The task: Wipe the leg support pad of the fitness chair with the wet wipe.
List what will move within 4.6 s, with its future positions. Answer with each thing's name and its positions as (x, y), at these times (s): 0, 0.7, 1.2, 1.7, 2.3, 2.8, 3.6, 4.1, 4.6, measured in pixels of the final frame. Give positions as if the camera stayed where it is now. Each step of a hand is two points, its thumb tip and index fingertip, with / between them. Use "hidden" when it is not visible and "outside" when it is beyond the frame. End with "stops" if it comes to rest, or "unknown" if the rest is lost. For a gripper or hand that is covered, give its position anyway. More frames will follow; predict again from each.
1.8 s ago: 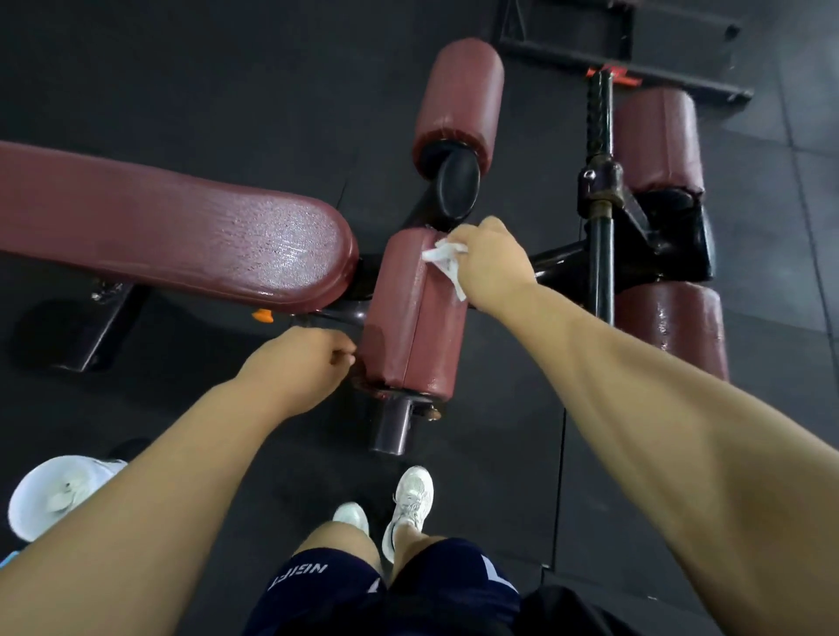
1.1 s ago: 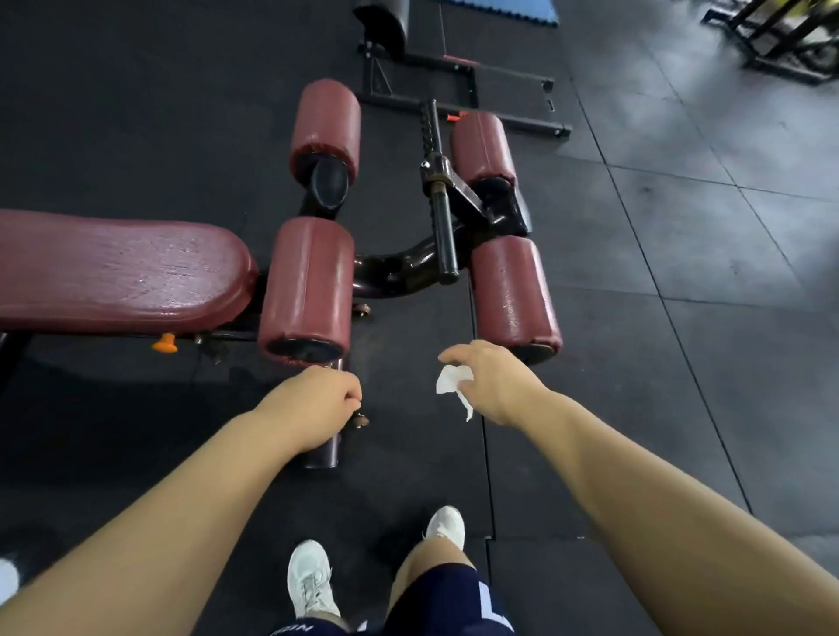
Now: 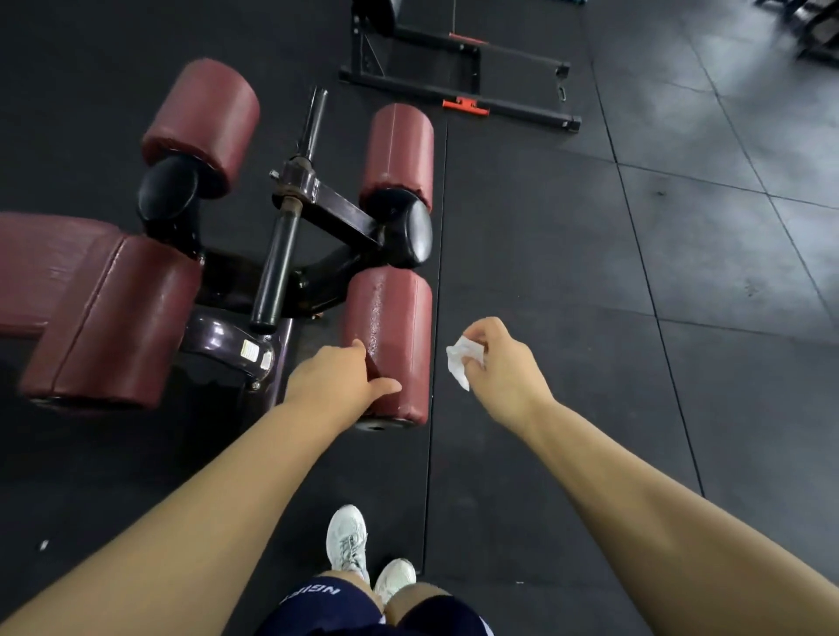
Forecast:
white wet wipe: (463, 359) (407, 297) (398, 291) (396, 286) (403, 275) (397, 272) (395, 299) (400, 271) (392, 311)
left hand: (399, 376)/(356, 350) (375, 376)/(340, 342) (373, 365)/(349, 350) (357, 364)/(347, 344) (353, 348)/(344, 330) (341, 350)/(343, 339) (360, 356)/(345, 343) (353, 352)/(347, 347) (354, 371)/(342, 345)
right hand: (475, 350)/(466, 342) (406, 299)/(401, 309) (400, 293)/(385, 278) (392, 288)/(402, 290) (395, 275)/(395, 272) (393, 267)/(393, 266) (392, 291)/(393, 290) (392, 266)/(399, 267) (393, 319)/(390, 312)

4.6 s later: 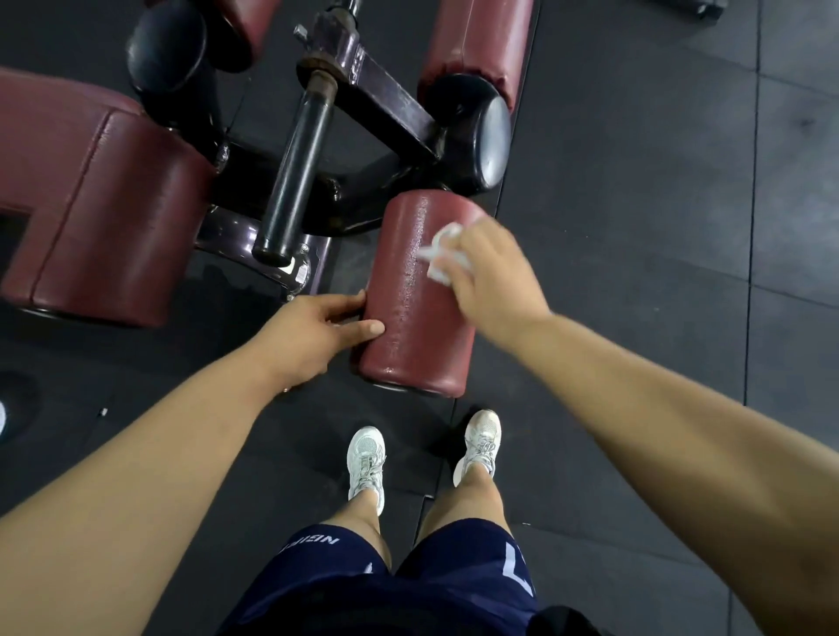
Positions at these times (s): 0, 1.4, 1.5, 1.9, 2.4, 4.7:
white wet wipe: (443, 253) (469, 207) (464, 244) (448, 237) (436, 352) outside
maroon leg roller pad: (419, 292) (428, 292) (426, 293) (424, 293) (428, 288) (451, 242)
left hand: (384, 324)/(374, 286) (432, 357)/(383, 278) (425, 357)/(378, 280) (417, 358)/(387, 281) (402, 359)/(384, 296) (547, 18)/(546, 25)
right hand: (443, 263)/(441, 254) (474, 204)/(476, 197) (467, 235)/(471, 230) (454, 229)/(452, 218) (435, 353)/(439, 344) outside

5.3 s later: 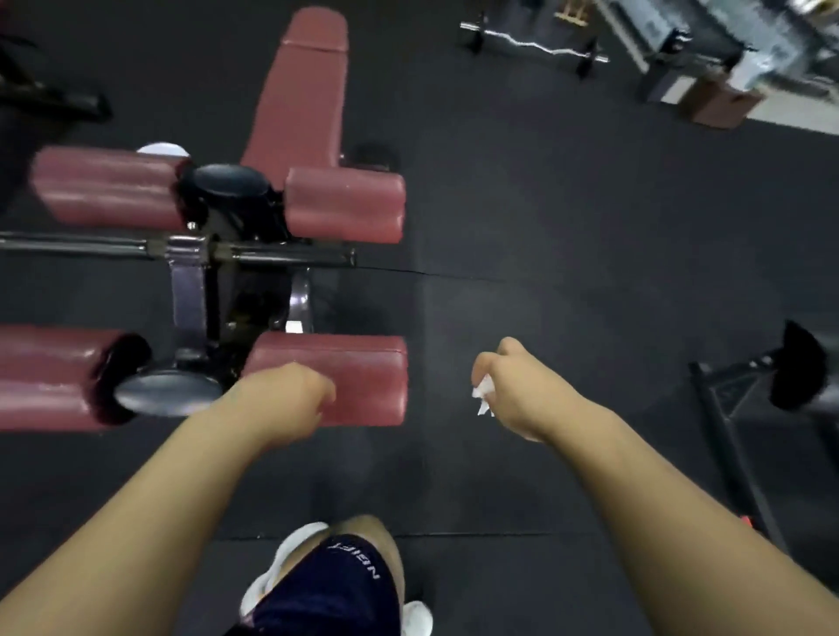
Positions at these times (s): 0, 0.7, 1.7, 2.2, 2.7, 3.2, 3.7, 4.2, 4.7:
white wet wipe: (484, 395) (301, 317) (266, 340) (348, 362) (385, 362) (280, 353) (240, 362) (301, 377) (390, 376)
left hand: (313, 409)/(331, 405) (251, 367)/(265, 364) (343, 384)/(304, 386) (351, 421)/(310, 422) (367, 419)/(331, 406) (376, 398)/(334, 393) (364, 426)/(333, 414) (376, 432)/(339, 423) (383, 430)/(342, 428)
right hand: (499, 390)/(479, 387) (308, 303)/(284, 312) (276, 323)/(280, 335) (357, 350)/(355, 358) (384, 357)/(380, 364) (280, 353)/(285, 356) (240, 364)/(241, 371) (313, 372)/(311, 379) (389, 365)/(388, 376)

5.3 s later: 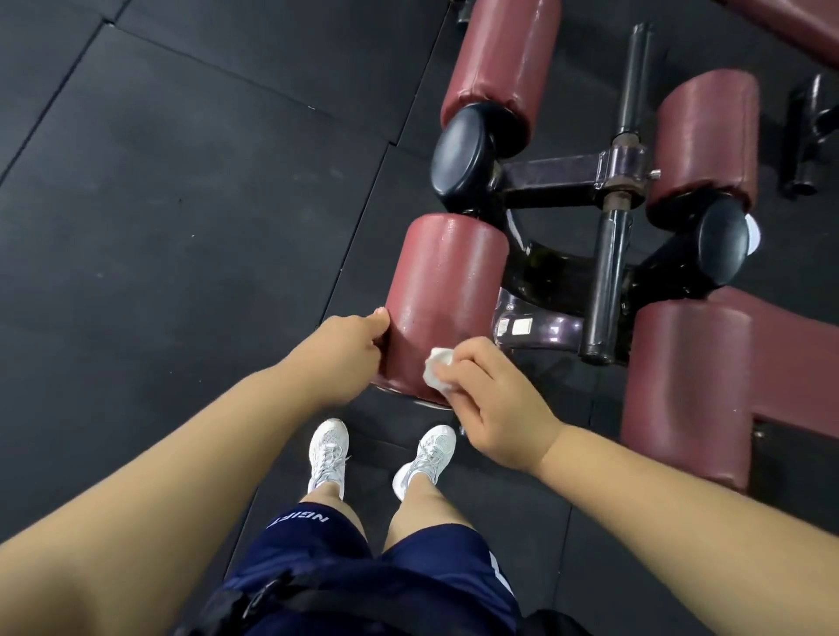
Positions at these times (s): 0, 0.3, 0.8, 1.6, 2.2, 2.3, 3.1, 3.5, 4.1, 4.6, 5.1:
white wet wipe: (439, 368) (481, 220) (463, 272) (482, 225) (469, 217) (468, 236) (548, 440) (698, 522) (820, 441) (766, 325) (740, 438)
maroon leg roller pad: (690, 391) (690, 391) (690, 391) (690, 391) (690, 391) (690, 391) (690, 391) (690, 391) (777, 417) (766, 409) (766, 408)
left hand: (363, 336)/(388, 306) (383, 340)/(407, 325) (367, 337)/(397, 316) (380, 366)/(396, 325) (369, 343)/(408, 303) (363, 348)/(409, 306) (394, 418)/(429, 408) (594, 510)/(609, 490) (755, 430)/(679, 387) (754, 420)/(678, 351) (745, 422)/(690, 378)
right hand: (449, 375)/(443, 377) (482, 220)/(475, 227) (466, 276)/(462, 288) (480, 234)/(478, 235) (471, 218)/(467, 222) (469, 243)/(460, 248) (562, 442)/(545, 444) (704, 518)/(695, 520) (812, 433)/(809, 435) (771, 328)/(754, 320) (753, 431)/(743, 432)

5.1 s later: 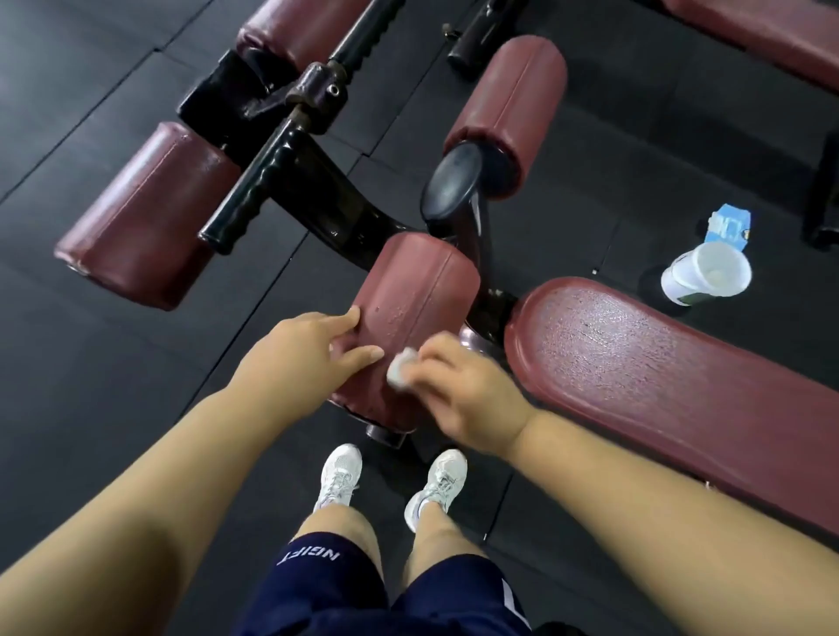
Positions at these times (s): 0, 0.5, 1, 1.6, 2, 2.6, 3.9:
white wet wipe: (401, 370) (372, 389) (391, 358) (378, 342) (434, 257) (443, 244) (451, 249)
left hand: (383, 341)/(362, 299) (351, 337)/(347, 312) (336, 329)/(348, 305) (331, 337)/(344, 321) (347, 334)/(356, 312) (349, 338)/(360, 315) (366, 340)/(369, 308)
right hand: (418, 365)/(407, 364) (385, 390)/(370, 380) (395, 369)/(384, 361) (387, 342)/(378, 335) (435, 263)/(427, 261) (445, 245)/(443, 250) (452, 250)/(449, 258)

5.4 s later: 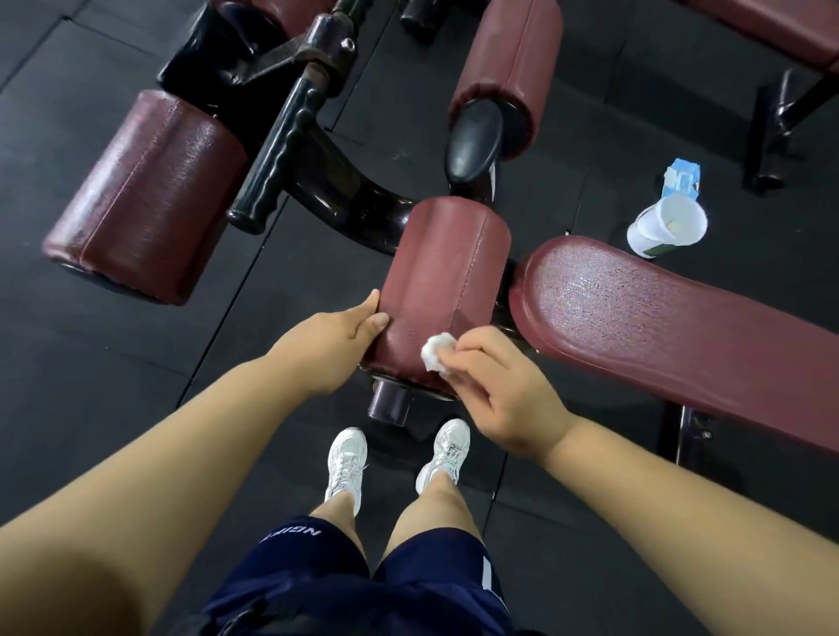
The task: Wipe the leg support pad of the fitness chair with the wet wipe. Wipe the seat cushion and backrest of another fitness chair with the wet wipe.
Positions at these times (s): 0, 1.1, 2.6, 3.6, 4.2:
white wet wipe: (438, 353) (607, 404) outside outside outside
maroon leg roller pad: (439, 292) (466, 293) hidden hidden hidden
left hand: (384, 309)/(381, 284) (510, 356)/(503, 338) outside/(824, 385) outside outside
right hand: (449, 362)/(443, 349) (599, 391)/(619, 422) outside outside outside

